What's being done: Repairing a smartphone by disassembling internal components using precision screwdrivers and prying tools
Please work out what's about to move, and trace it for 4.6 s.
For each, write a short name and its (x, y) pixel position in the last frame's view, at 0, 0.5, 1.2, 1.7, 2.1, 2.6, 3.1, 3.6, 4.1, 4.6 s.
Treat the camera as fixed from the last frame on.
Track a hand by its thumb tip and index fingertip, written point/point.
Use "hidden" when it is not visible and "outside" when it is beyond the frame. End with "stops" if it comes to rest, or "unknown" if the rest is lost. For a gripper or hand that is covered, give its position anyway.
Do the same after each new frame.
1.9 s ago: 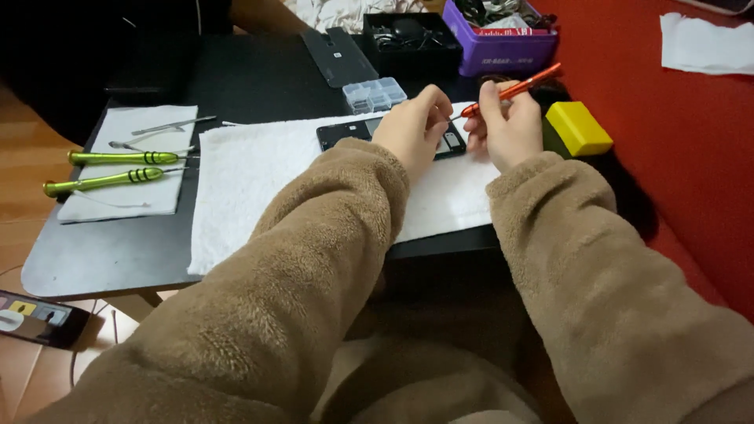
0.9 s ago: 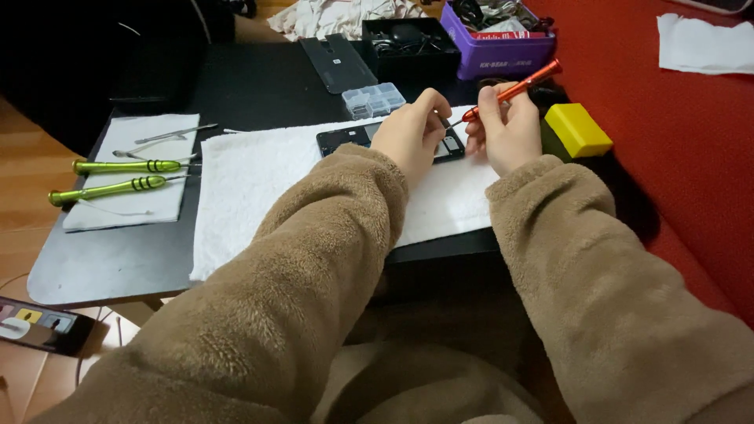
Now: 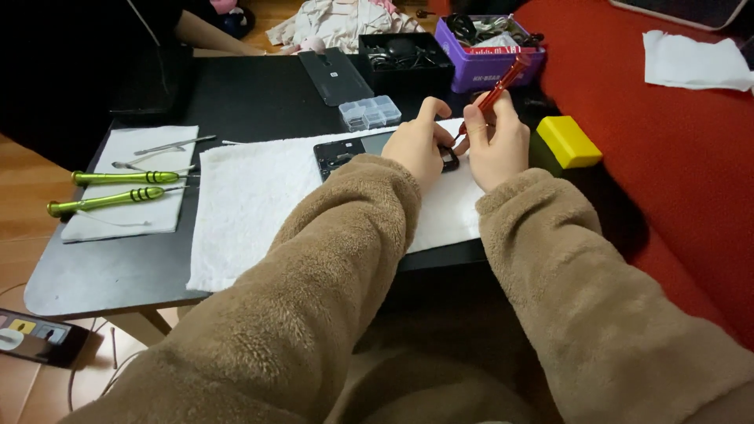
red precision screwdriver: (491, 97) (514, 96) (519, 103) (514, 104) (512, 105) (510, 108) (496, 102) stops
left hand: (432, 145)/(448, 115) (449, 153)/(446, 148) (439, 138)/(440, 137) (441, 130)/(446, 124) (441, 128)/(445, 124) (442, 131)/(445, 126) (443, 134)/(448, 127) (429, 138)/(448, 128) (433, 144)/(450, 130) (439, 140)/(459, 125)
right hand: (476, 102)/(480, 109) (495, 97)/(492, 107) (498, 96)/(495, 105) (498, 93)/(492, 104) (496, 95)/(488, 107) (489, 101)/(484, 112) (472, 104)/(474, 111) (472, 106)/(474, 115) (474, 103)/(474, 108) (480, 103)/(480, 108)

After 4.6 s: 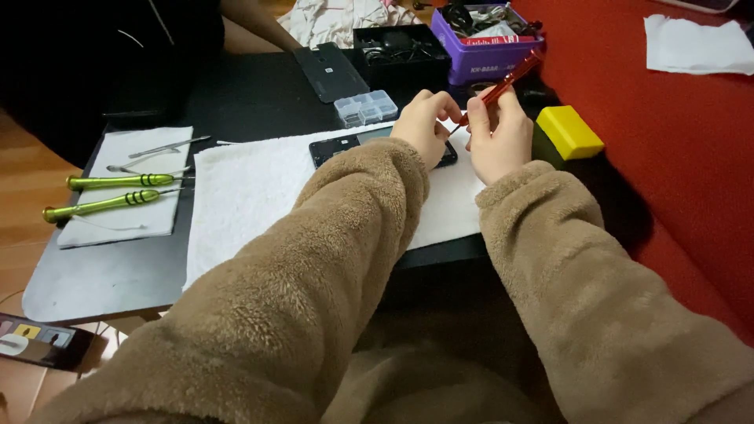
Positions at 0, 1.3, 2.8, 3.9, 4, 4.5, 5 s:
red precision screwdriver: (497, 91) (486, 88) (465, 78) stops
left hand: (437, 134)/(457, 118) (432, 137)/(456, 117) (432, 141)/(442, 118) (451, 136)/(453, 122) (453, 137)/(453, 123) (448, 145)/(452, 118) (447, 135)/(446, 126)
right hand: (477, 95)/(477, 100) (465, 95)/(468, 103) (441, 94)/(453, 109) (460, 100)/(460, 91) (463, 98)/(460, 91) (463, 101)/(462, 86) (453, 103)/(468, 98)

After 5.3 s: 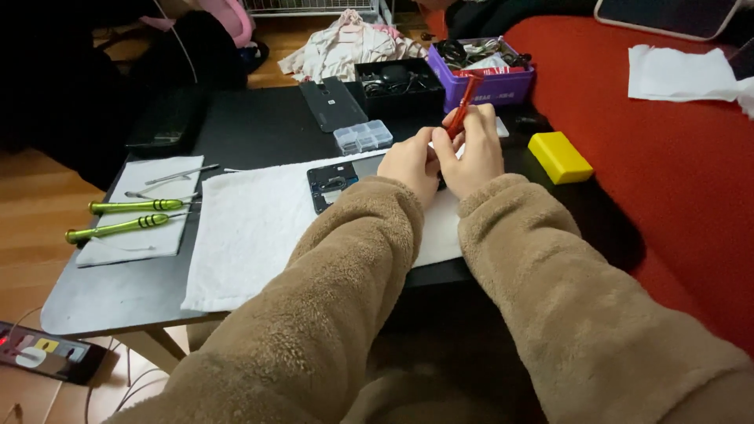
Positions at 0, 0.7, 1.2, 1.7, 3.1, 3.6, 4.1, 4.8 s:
red precision screwdriver: (461, 113) (458, 108) (452, 112) (460, 110) (471, 116) (501, 111) stops
left hand: (436, 163)/(440, 135) (438, 173)/(443, 137) (439, 163)/(437, 134) (435, 170)/(439, 121) (440, 169)/(441, 132) (434, 161)/(437, 147) (337, 144)/(345, 141) (330, 155)/(345, 153)
right hand: (439, 130)/(450, 124) (442, 126)/(450, 132) (431, 130)/(456, 139) (449, 124)/(449, 127) (439, 130)/(461, 143) (472, 111)/(474, 126) stops

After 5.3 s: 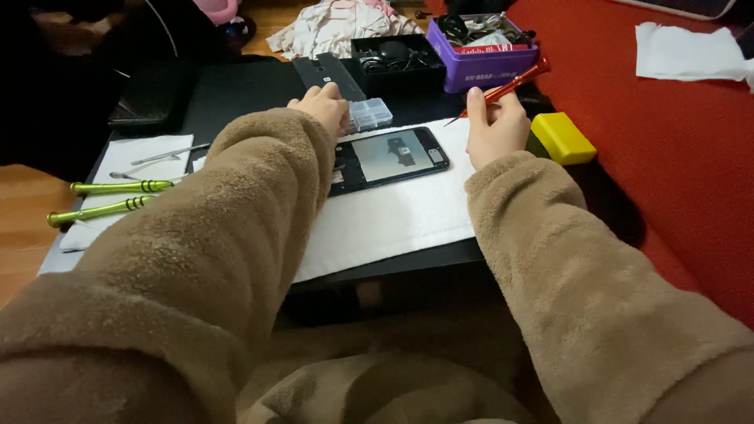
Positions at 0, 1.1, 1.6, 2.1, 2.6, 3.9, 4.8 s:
red precision screwdriver: (503, 90) (507, 87) (492, 87) (490, 89) (491, 89) (482, 89) (489, 87)
left hand: (341, 129)/(341, 129) (423, 132)/(422, 130) (428, 136)/(427, 136) (430, 137)/(427, 135) (431, 138)/(425, 135) (431, 129)/(429, 133) (431, 129)/(427, 127)
right hand: (475, 90)/(475, 102) (482, 81)/(473, 110) (469, 89)/(462, 110) (468, 90)/(462, 106) (466, 90)/(464, 101) stops

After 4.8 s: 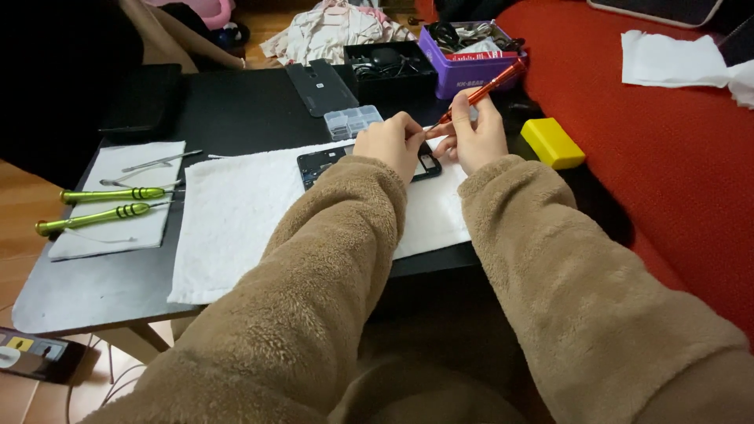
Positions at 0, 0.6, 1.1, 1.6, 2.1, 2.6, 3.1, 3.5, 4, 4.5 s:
red precision screwdriver: (478, 94) (478, 96) (480, 97) (476, 98) (467, 98) (464, 95) (465, 94) (467, 92) (464, 91) (461, 89)
right hand: (461, 90)/(453, 103) (455, 93)/(454, 100) (460, 91)/(455, 102) (451, 94)/(452, 102) (443, 99)/(447, 105) (436, 103)/(440, 111) (433, 105)/(437, 117) (435, 103)/(438, 117) (435, 103)/(438, 118) (446, 108)/(433, 111)

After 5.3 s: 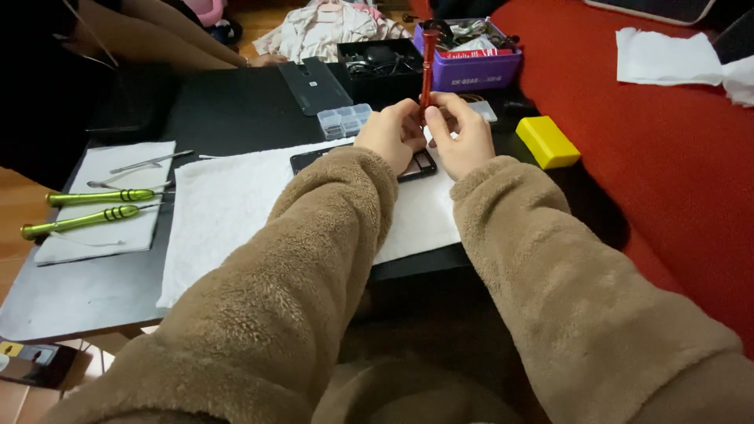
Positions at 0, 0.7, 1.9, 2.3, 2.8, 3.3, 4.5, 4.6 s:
red precision screwdriver: (425, 82) (441, 81) (440, 85) (434, 92) (433, 91) (441, 87) stops
left hand: (426, 147)/(421, 127) (405, 137)/(426, 123) (401, 139)/(424, 126) (406, 138)/(420, 127) (415, 146)/(422, 126) (418, 149)/(421, 130) (419, 141)/(421, 137) (420, 140)/(418, 135)
right hand: (431, 107)/(427, 93) (433, 106)/(429, 96) (427, 113)/(431, 102) (423, 117)/(428, 108) (423, 116)/(427, 107) (425, 113)/(432, 102) (421, 113)/(431, 119) (420, 115)/(438, 122)

